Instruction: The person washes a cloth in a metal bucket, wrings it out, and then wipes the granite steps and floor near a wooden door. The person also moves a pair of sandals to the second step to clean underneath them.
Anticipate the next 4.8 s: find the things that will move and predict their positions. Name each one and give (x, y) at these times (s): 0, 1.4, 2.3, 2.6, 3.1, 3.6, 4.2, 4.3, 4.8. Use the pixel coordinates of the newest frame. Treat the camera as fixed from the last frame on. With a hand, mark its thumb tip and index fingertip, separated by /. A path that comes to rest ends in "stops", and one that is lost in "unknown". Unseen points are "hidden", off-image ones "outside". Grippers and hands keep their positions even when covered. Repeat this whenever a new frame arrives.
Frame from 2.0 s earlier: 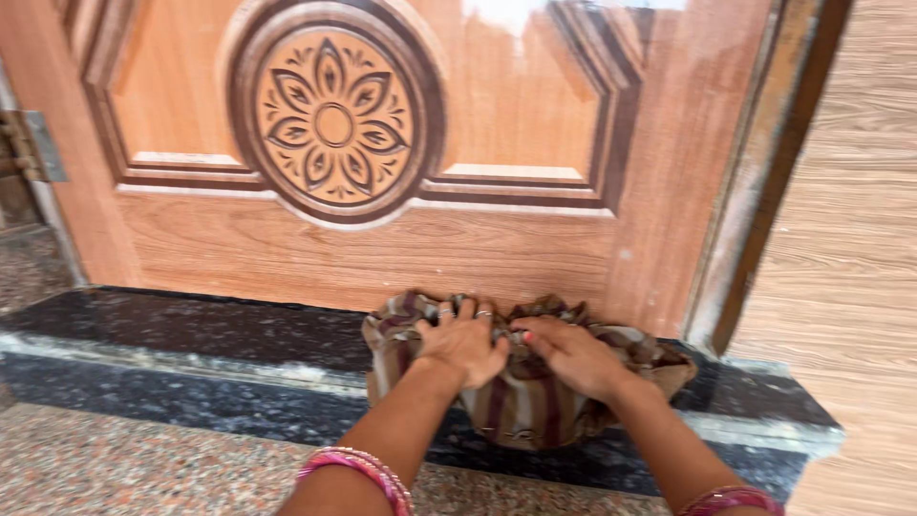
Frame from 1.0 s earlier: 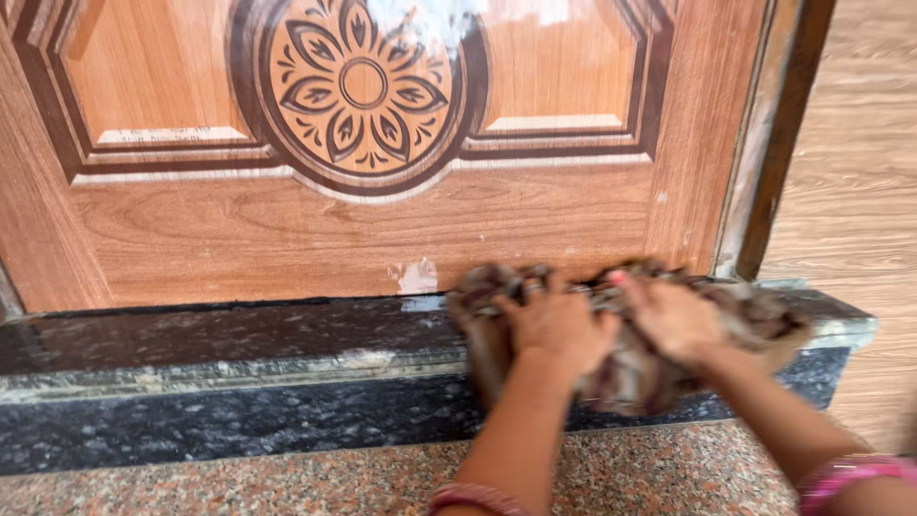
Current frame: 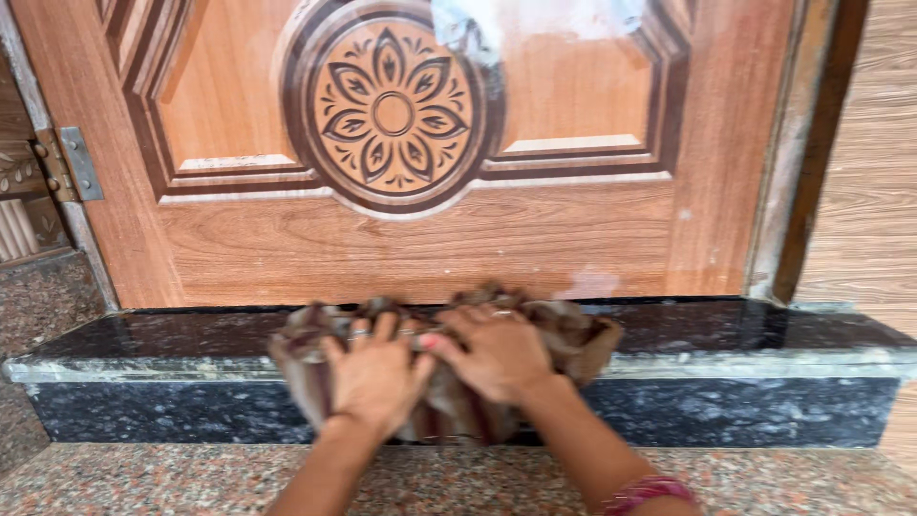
brown and maroon striped cloth: (444, 367) (451, 349) (219, 347) (207, 375) outside (168, 509) outside outside (165, 473)
left hand: (428, 358)/(407, 322) (393, 308)/(407, 300) (167, 311)/(183, 296) (166, 335)/(170, 326) (151, 476)/(167, 427) (117, 459)/(124, 449) (56, 452)/(62, 444) (49, 450)/(41, 431) (138, 390)/(118, 376)
right hand: (426, 343)/(443, 316) (413, 285)/(453, 284) (126, 378)/(207, 299) (210, 400)/(207, 335) outside/(140, 442) outside/(107, 432) outside/(71, 433) (33, 472)/(100, 414) (159, 422)/(176, 394)

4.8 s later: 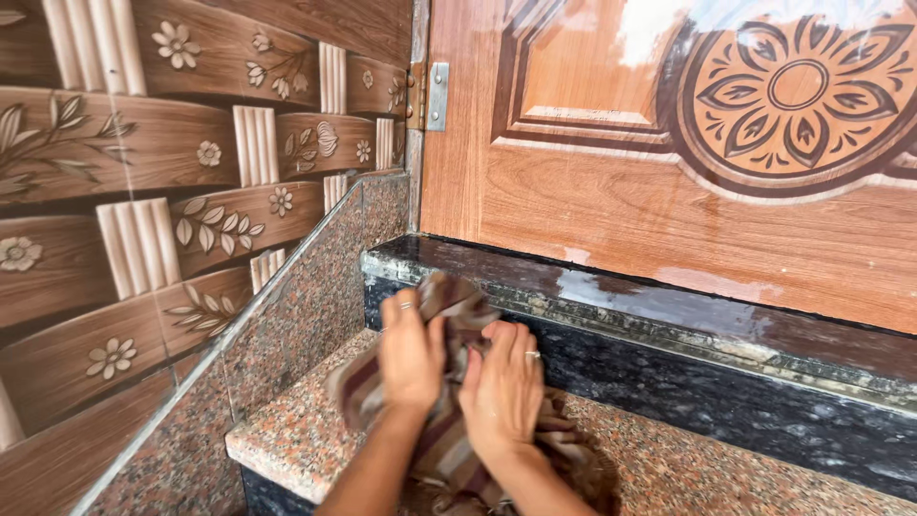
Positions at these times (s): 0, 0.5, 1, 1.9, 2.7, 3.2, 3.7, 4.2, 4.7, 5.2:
brown and maroon striped cloth: (461, 404) (451, 408) (439, 405) (712, 486) outside outside outside outside outside outside
left hand: (439, 321)/(419, 304) (441, 350)/(408, 304) (444, 347)/(415, 301) (721, 449)/(658, 384) outside outside outside outside outside outside
right hand: (471, 357)/(487, 336) (453, 385)/(450, 325) (440, 395)/(449, 340) (729, 476)/(718, 409) outside outside outside outside outside outside

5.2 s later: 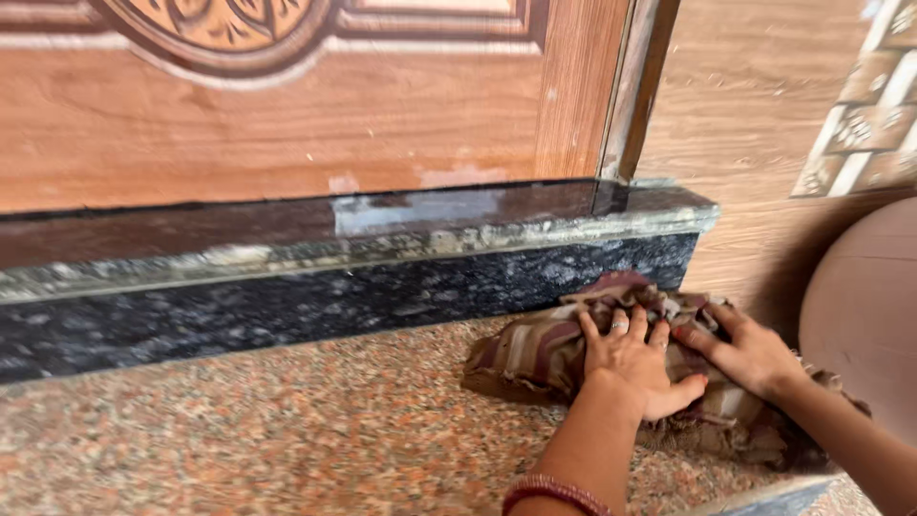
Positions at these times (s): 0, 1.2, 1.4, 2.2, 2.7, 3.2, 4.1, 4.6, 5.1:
brown and maroon striped cloth: (666, 373) (205, 431) (321, 398) (644, 367) (415, 396) (419, 405) (156, 416) outside outside
left hand: (702, 384)/(657, 317) (263, 425)/(228, 361) (373, 395)/(333, 334) (675, 368)/(641, 316) (428, 396)/(418, 342) (451, 409)/(418, 344) (128, 410)/(102, 342) outside outside
right hand: (684, 332)/(710, 303) (255, 384)/(295, 319) (364, 353)/(388, 301) (674, 325)/(696, 302) (445, 342)/(486, 307) (459, 349)/(482, 314) (182, 366)/(180, 327) outside outside

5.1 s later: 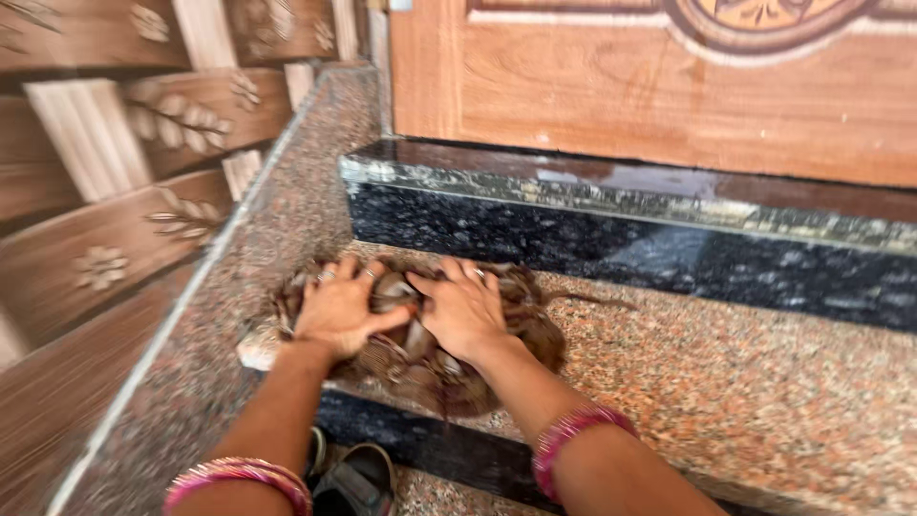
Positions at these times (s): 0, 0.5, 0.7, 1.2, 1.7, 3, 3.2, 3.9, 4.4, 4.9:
brown and maroon striped cloth: (418, 333) (633, 383) (758, 413) (775, 414) (743, 455) (733, 391) (720, 375) (485, 345) (395, 331) (576, 366)
left hand: (412, 320)/(381, 267) (629, 370)/(574, 302) (771, 398)/(693, 322) (736, 453)/(675, 457) (684, 394)/(664, 385) (636, 284)/(556, 239) (637, 321)/(620, 281) (412, 285)/(405, 274) (340, 254)/(337, 260) (516, 291)/(507, 261)
right hand: (427, 308)/(410, 275) (645, 349)/(617, 309) (773, 375)/(744, 330) (749, 350)/(786, 307) (733, 377)/(734, 377) (787, 245)/(844, 232) (667, 327)/(684, 297) (442, 285)/(469, 286) (366, 261)/(383, 242) (547, 302)/(557, 278)

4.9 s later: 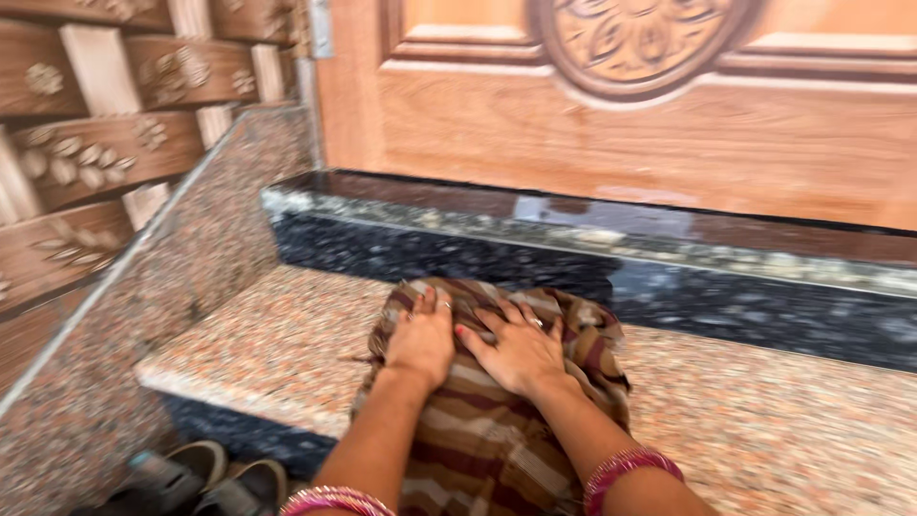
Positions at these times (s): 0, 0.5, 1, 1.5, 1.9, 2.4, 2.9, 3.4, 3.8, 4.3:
brown and maroon striped cloth: (494, 394) (789, 447) outside outside outside outside outside outside outside outside
left hand: (445, 321)/(440, 292) outside/(706, 363) (887, 496)/(884, 408) outside outside outside outside outside outside outside
right hand: (461, 333)/(480, 309) (729, 380)/(732, 348) outside outside outside outside outside outside outside outside

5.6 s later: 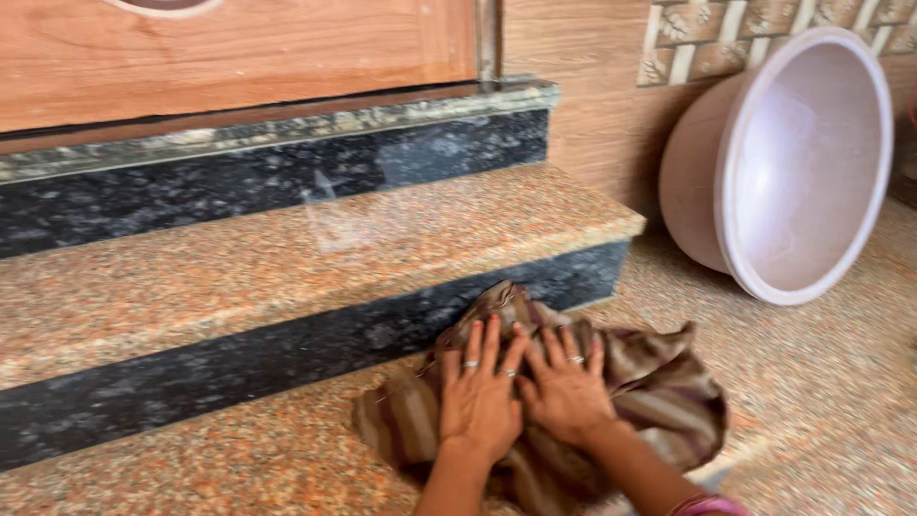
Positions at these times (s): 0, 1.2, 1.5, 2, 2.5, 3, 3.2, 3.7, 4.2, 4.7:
brown and maroon striped cloth: (542, 401) (518, 363) (586, 347) (582, 340) (471, 373) (338, 405) (268, 429) (142, 490) (374, 449) (529, 400)
left hand: (517, 403)/(516, 328) (497, 353)/(517, 299) (579, 326)/(612, 283) (557, 325)/(582, 271) (437, 357)/(454, 298) (299, 396)/(313, 328) (222, 431)/(236, 347) (92, 503)/(98, 414) (399, 455)/(359, 388) (540, 418)/(514, 364)
right hand: (520, 385)/(523, 332) (517, 338)/(532, 280) (596, 324)/(630, 267) (576, 323)/(601, 263) (454, 355)/(478, 294) (300, 394)/(335, 326) (210, 430)/(257, 342) (99, 497)/(107, 406) (380, 435)/(373, 377) (526, 399)/(524, 349)

